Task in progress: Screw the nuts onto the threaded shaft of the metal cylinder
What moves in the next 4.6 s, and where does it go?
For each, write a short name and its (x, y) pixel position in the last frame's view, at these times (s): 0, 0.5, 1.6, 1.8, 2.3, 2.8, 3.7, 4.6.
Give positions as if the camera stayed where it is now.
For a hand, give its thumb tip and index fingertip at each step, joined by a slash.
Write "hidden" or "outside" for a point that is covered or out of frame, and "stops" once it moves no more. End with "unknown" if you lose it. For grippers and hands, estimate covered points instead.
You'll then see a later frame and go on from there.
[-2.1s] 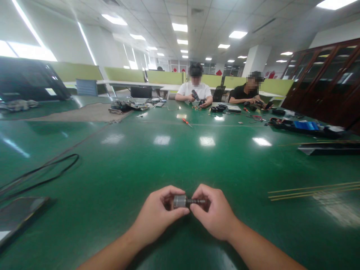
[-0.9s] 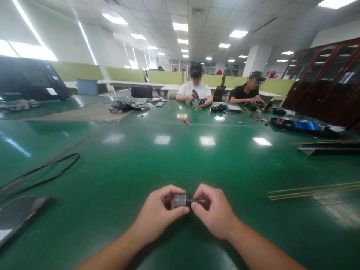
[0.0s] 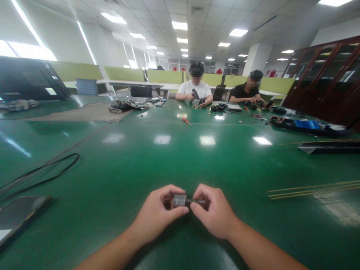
metal cylinder with threaded shaft: (181, 200) (181, 201) (182, 202) (182, 201) (182, 201) (182, 201) (180, 197) (175, 193)
left hand: (188, 210)/(185, 198) (189, 211)/(185, 198) (189, 211)/(185, 198) (189, 212)/(185, 198) (189, 212)/(185, 199) (188, 211)/(185, 198) (187, 206)/(183, 195) (183, 196)/(180, 190)
right hand: (194, 206)/(198, 207) (194, 207)/(197, 209) (194, 208)/(197, 209) (194, 208)/(197, 209) (194, 208)/(197, 209) (194, 208)/(197, 208) (194, 204)/(198, 206) (195, 194)/(198, 201)

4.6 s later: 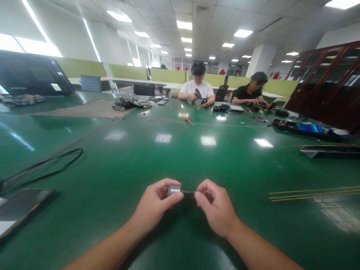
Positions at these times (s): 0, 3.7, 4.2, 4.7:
metal cylinder with threaded shaft: (176, 191) outside outside (99, 237)
right hand: (196, 193)/(199, 199) outside/(167, 255) outside/(166, 254) (173, 252)/(172, 228)

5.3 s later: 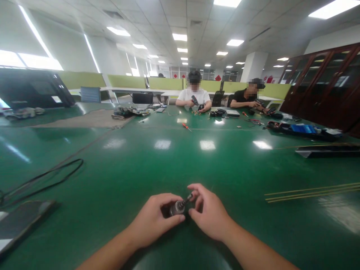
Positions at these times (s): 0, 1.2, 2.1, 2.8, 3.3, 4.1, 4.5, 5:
small metal nuts: (190, 198) (192, 208) stops
right hand: (193, 213)/(187, 191) (191, 215)/(188, 211) (191, 215)/(189, 212) (192, 215)/(191, 213) stops

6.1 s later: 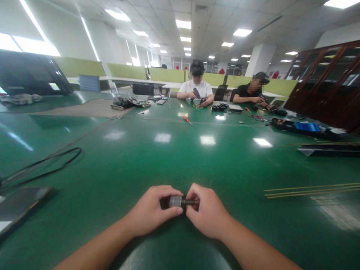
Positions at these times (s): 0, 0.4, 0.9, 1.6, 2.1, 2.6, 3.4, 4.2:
metal cylinder with threaded shaft: (178, 201) (178, 201) (178, 202) (178, 201) (177, 201) (177, 201) (175, 197) (172, 191)
small metal nuts: (191, 202) (191, 202) (191, 202) (191, 201) (191, 202) (192, 201) (193, 198) (202, 186)
left hand: (184, 210)/(185, 203) (184, 211)/(185, 204) (184, 211)/(185, 204) (185, 211)/(185, 204) (184, 211)/(185, 204) (184, 209)/(185, 202) (181, 204)/(182, 198) (178, 197)/(179, 190)
right hand: (191, 208)/(190, 205) (192, 208)/(190, 205) (192, 208)/(190, 205) (193, 208)/(191, 205) (191, 208)/(190, 205) (192, 207)/(191, 205) (195, 204)/(193, 201) (202, 190)/(202, 187)

